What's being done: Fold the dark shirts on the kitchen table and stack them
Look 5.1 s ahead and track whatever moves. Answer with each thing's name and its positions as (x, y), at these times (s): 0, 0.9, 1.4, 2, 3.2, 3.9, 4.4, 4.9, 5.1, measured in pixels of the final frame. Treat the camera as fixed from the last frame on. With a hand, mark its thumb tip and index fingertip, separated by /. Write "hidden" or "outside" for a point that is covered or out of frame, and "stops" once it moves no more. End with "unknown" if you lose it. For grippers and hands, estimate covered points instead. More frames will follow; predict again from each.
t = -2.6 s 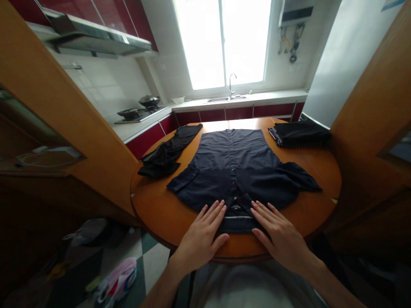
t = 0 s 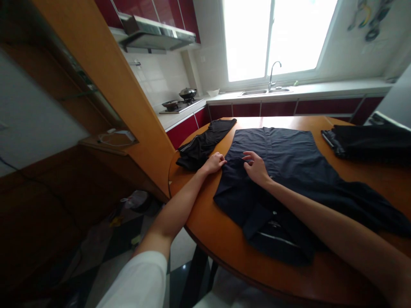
left hand: (226, 161)/(224, 163) (222, 154)/(226, 154) (231, 161)/(235, 156) (239, 175)/(242, 163) (237, 170)/(239, 161) (237, 162)/(236, 155) stops
right hand: (246, 164)/(243, 154) (229, 183)/(223, 173) (230, 179)/(230, 186) (242, 172)/(239, 163) stops

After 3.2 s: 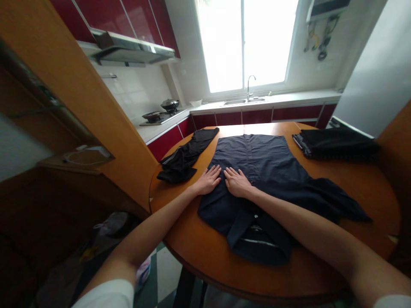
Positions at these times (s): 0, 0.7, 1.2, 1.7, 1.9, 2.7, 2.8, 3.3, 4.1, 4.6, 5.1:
left hand: (221, 179)/(223, 169) (221, 170)/(220, 163) (219, 169)/(219, 163) (219, 169)/(219, 163) (220, 169)/(219, 163) (219, 171)/(219, 164) (219, 171)/(219, 165) (218, 172)/(218, 166) (219, 172)/(219, 165) (220, 169)/(220, 163) (225, 171)/(228, 168)
right hand: (225, 180)/(223, 171) (225, 180)/(223, 170) (224, 179)/(222, 170) (224, 179)/(222, 170) (224, 179)/(222, 170) (224, 180)/(222, 170) (224, 180)/(222, 170) (224, 180)/(222, 170) (223, 180)/(222, 170) (238, 171)/(236, 162) (352, 203)/(355, 198)

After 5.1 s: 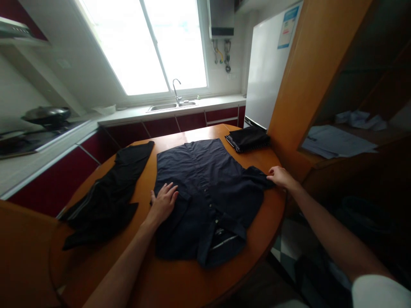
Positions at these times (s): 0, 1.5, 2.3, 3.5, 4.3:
left hand: (176, 192)/(179, 187) (200, 182)/(205, 176) (245, 165)/(238, 168) (228, 152)/(233, 153) (182, 168)/(184, 168)
right hand: (268, 178)/(269, 174) (245, 192)/(240, 179) (259, 198)/(255, 197) (238, 184)/(244, 173) (229, 170)/(231, 163)

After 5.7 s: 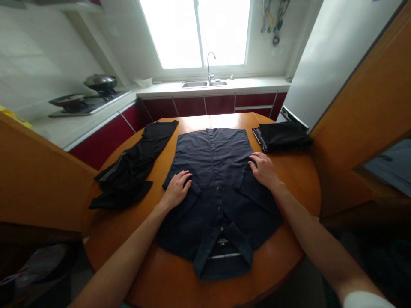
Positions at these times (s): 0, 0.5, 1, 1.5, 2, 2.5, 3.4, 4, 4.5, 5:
left hand: (191, 180)/(193, 175) (191, 180)/(193, 175) (191, 181)/(193, 176) (192, 181)/(193, 175) (204, 197)/(204, 180) (203, 200)/(206, 188) (197, 190)/(193, 175) (202, 191)/(194, 176) unknown
right hand: (249, 162)/(247, 157) (239, 188)/(242, 190) (244, 178)/(249, 166) (245, 181)/(249, 168) (235, 177)/(236, 165) (239, 177)/(238, 166) (233, 183)/(230, 170) (232, 184)/(234, 170) (235, 181)/(238, 167) (235, 180)/(238, 168)

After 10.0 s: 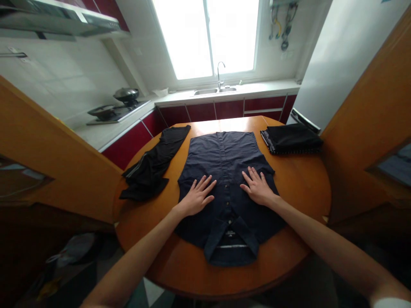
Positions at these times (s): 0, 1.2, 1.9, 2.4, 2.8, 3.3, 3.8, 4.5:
left hand: (212, 196)/(216, 182) (211, 224)/(213, 223) (210, 216)/(212, 209) (235, 237)/(232, 208) (234, 242)/(234, 215) (232, 239)/(231, 212) (208, 241)/(203, 216) (194, 244)/(196, 223)
right hand: (242, 184)/(243, 172) (254, 220)/(247, 218) (252, 213)/(248, 209) (233, 229)/(229, 207) (235, 236)/(228, 215) (237, 233)/(235, 209) (259, 237)/(262, 212) (269, 241)/(268, 218)

